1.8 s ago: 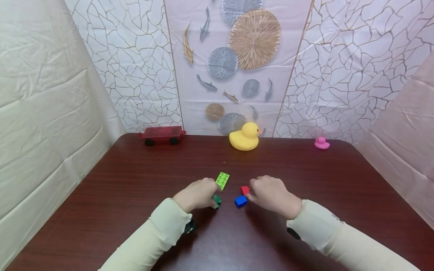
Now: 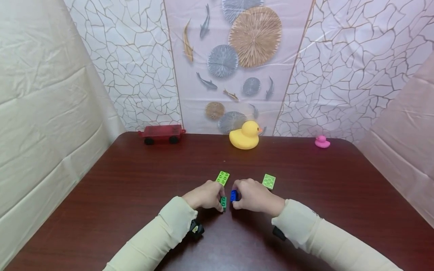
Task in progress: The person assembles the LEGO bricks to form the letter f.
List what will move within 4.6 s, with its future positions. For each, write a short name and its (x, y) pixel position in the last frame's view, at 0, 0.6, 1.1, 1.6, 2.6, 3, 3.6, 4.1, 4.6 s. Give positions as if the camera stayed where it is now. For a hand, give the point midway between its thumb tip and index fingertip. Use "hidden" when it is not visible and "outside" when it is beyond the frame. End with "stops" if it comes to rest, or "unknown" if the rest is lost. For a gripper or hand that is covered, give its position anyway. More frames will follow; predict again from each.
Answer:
small blue brick: (233, 196) (225, 198) (223, 197) (222, 197) (223, 197) (222, 199) (221, 198) (222, 197) (224, 201)
flat lime green plate: (222, 178) (222, 178) (222, 178) (222, 178) (222, 178) (222, 178) (221, 183) (233, 181) (231, 192)
right hand: (237, 198) (229, 198) (227, 199) (228, 199) (229, 200) (231, 186) (227, 179) (240, 184) (237, 193)

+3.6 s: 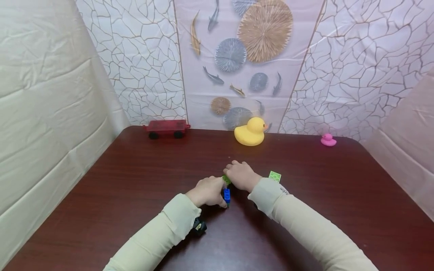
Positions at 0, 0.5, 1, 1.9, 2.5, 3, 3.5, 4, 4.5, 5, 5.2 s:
flat lime green plate: (227, 180) (240, 178) (238, 189) (234, 189) (235, 190) (236, 191) (236, 191) (235, 190) (234, 193) stops
small red brick: (252, 189) (252, 189) (252, 189) (252, 189) (252, 189) (252, 189) (250, 186) (246, 175) (237, 184) (233, 187) (232, 186)
right hand: (233, 176) (247, 181) (244, 190) (239, 193) (238, 194) (250, 177) (254, 187) (248, 176) (240, 184) (235, 188) (234, 188)

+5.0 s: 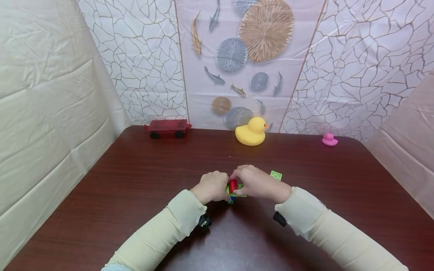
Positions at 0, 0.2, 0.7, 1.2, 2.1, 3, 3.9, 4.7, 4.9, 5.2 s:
pale green curved brick: (276, 176) (276, 176) (276, 176) (276, 176) (276, 176) (275, 179) (272, 189) (263, 184) (258, 183) (250, 181)
right hand: (236, 187) (235, 187) (235, 190) (232, 190) (234, 191) (273, 176) (276, 182) (264, 187) (259, 186) (251, 185)

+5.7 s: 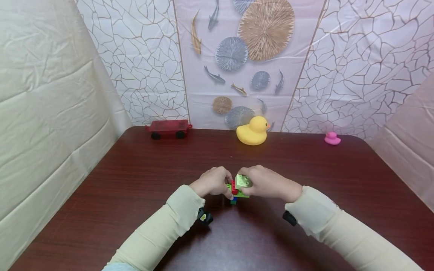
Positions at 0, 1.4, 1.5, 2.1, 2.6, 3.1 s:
small dark green brick: (233, 202) (234, 203) (233, 203) (235, 202) (241, 195) (246, 193)
small blue brick: (234, 199) (234, 199) (234, 199) (235, 199) (241, 188) (245, 184)
flat lime green plate: (239, 193) (239, 195) (239, 195) (239, 193) (243, 181) (245, 179)
small red brick: (234, 187) hidden hidden (235, 193) (241, 176) (244, 175)
pale green curved brick: (243, 181) (237, 183) (237, 183) (241, 183) (247, 169) (250, 170)
left hand: (237, 191) (238, 190) (238, 190) (237, 191) (243, 181) (244, 185)
right hand: (245, 184) (240, 188) (240, 189) (248, 190) (255, 182) (259, 182)

